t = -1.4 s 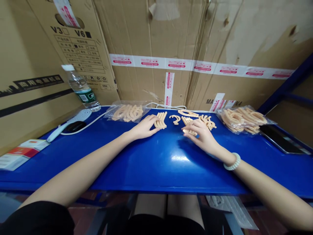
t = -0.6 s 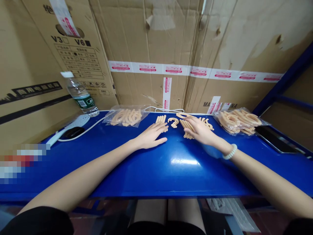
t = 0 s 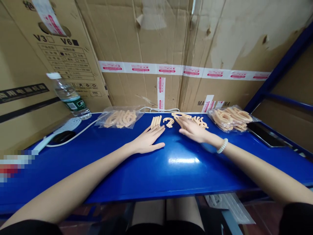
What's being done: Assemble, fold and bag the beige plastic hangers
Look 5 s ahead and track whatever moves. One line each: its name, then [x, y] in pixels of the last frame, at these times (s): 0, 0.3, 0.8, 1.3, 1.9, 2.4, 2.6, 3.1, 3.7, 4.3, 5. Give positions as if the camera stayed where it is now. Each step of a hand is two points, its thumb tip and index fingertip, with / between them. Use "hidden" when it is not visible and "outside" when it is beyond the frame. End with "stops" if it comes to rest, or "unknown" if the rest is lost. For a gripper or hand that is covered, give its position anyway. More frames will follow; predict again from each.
beige folding plastic hanger: [181, 116] [181, 115] [182, 113] [171, 128] [167, 134] [166, 135] [166, 135] [167, 134] [170, 135] [166, 132] [162, 140]
right hand: [180, 129]/[178, 118] [187, 118]/[185, 114] [186, 111]/[186, 111] [183, 123]/[182, 119] [174, 143]/[173, 126] [192, 127]/[190, 118] [191, 127]/[189, 120] [193, 116]/[191, 113] [172, 138]/[173, 135] [179, 128]/[182, 130] [178, 132]/[180, 131]

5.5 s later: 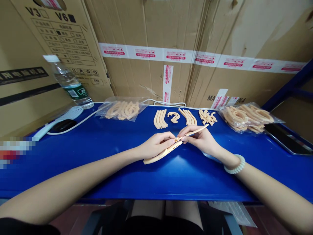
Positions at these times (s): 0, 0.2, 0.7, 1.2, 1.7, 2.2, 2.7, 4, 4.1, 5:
beige folding plastic hanger: [164, 152] [163, 153] [162, 156] [162, 155] [161, 149] [159, 143] [165, 143] [167, 132] [167, 132] [163, 131]
beige hanger extension piece: [195, 132] [195, 133] [196, 139] [196, 143] [208, 126] [217, 113] hidden hidden hidden hidden
curved beige hanger arm: hidden hidden hidden hidden hidden hidden hidden [196, 126] [196, 125] [197, 118]
left hand: [176, 140]/[176, 144] [176, 139]/[175, 146] [175, 141]/[170, 151] [175, 141]/[170, 150] [176, 136]/[173, 145] [170, 133]/[173, 133] [169, 131]/[173, 130] [171, 126]/[168, 133] [170, 125]/[168, 133] [165, 122]/[164, 128]
right hand: [180, 139]/[180, 138] [180, 139]/[179, 139] [183, 140]/[178, 145] [186, 140]/[179, 146] [194, 126]/[188, 129] [219, 113]/[215, 111] [216, 109]/[214, 109] [176, 141]/[180, 145] [176, 141]/[180, 146] [202, 124]/[195, 125]

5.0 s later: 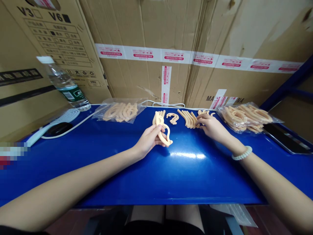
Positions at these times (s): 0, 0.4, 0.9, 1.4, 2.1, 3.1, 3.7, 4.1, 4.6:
beige folding plastic hanger: [162, 133] [162, 130] [165, 127] [168, 129] [168, 134] [167, 142] [165, 149] [157, 140] [160, 142]
beige hanger extension piece: hidden hidden hidden hidden [191, 123] [190, 150] [184, 142] [193, 144] [212, 112]
left hand: [163, 123]/[163, 130] [165, 129]/[164, 127] [168, 130]/[169, 126] [168, 130]/[169, 124] [167, 131]/[169, 131] [172, 139]/[163, 142] [171, 139]/[166, 144] [164, 126]/[166, 133] [163, 127]/[165, 129]
right hand: [201, 125]/[194, 126] [201, 125]/[195, 124] [186, 135]/[176, 127] [180, 144]/[175, 140] [187, 126]/[186, 123] [177, 139]/[177, 146] [178, 144]/[180, 148] [182, 130]/[181, 136] [211, 111]/[207, 112]

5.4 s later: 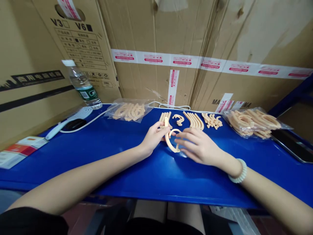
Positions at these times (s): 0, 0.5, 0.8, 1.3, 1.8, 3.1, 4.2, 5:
beige folding plastic hanger: [170, 137] [173, 134] [176, 137] [174, 144] hidden hidden hidden hidden
curved beige hanger arm: hidden hidden hidden hidden [159, 121] [160, 117] [164, 114] [164, 114]
beige hanger hook: hidden [195, 128] [195, 129] [188, 133] [190, 136] [180, 115] [189, 108] [189, 108]
left hand: [172, 127]/[169, 127] [167, 124]/[159, 112] [178, 144]/[183, 141] [175, 143]/[174, 149] [173, 138]/[174, 143] [171, 137]/[172, 127] [174, 138]/[174, 124] [174, 138]/[175, 124]
right hand: [183, 147]/[176, 141] [182, 145]/[182, 142] [182, 147]/[182, 143] [179, 152]/[179, 148] [185, 140]/[185, 138] [185, 118]/[179, 114] [201, 127]/[196, 118] [188, 129]/[183, 117]

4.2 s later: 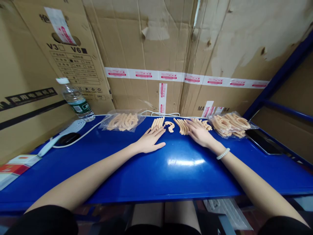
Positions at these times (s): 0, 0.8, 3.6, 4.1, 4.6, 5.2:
right hand: [188, 131]/[184, 123] [177, 133]/[172, 123] [173, 144]/[170, 142] [173, 144]/[171, 142] [176, 135]/[173, 132] [173, 122]/[171, 121]

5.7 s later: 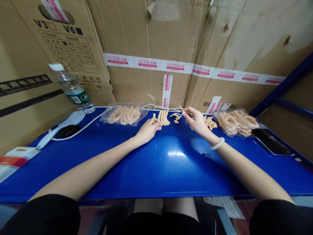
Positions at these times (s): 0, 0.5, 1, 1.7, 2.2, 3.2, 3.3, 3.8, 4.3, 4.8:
curved beige hanger arm: [155, 119] [175, 126] [170, 125] [163, 130] [163, 131] [164, 132] [164, 132] [164, 131] [163, 131] [166, 126]
beige hanger hook: [182, 110] [179, 124] [180, 123] [182, 127] [181, 128] stops
left hand: [160, 127]/[161, 128] [175, 140]/[177, 142] [174, 137]/[168, 125] [172, 138]/[168, 138] [173, 140]/[169, 140] [174, 142]/[168, 142] [174, 142]/[168, 142] [173, 140]/[167, 142] [174, 141]/[168, 142] [175, 140]/[170, 132]
right hand: [181, 114]/[180, 114] [181, 129]/[178, 129] [180, 133]/[182, 128] [178, 135]/[176, 136] [177, 136]/[178, 136] [176, 137]/[179, 138] [176, 137]/[179, 138] [177, 137]/[179, 137] [175, 137]/[178, 137] [174, 138]/[178, 139]

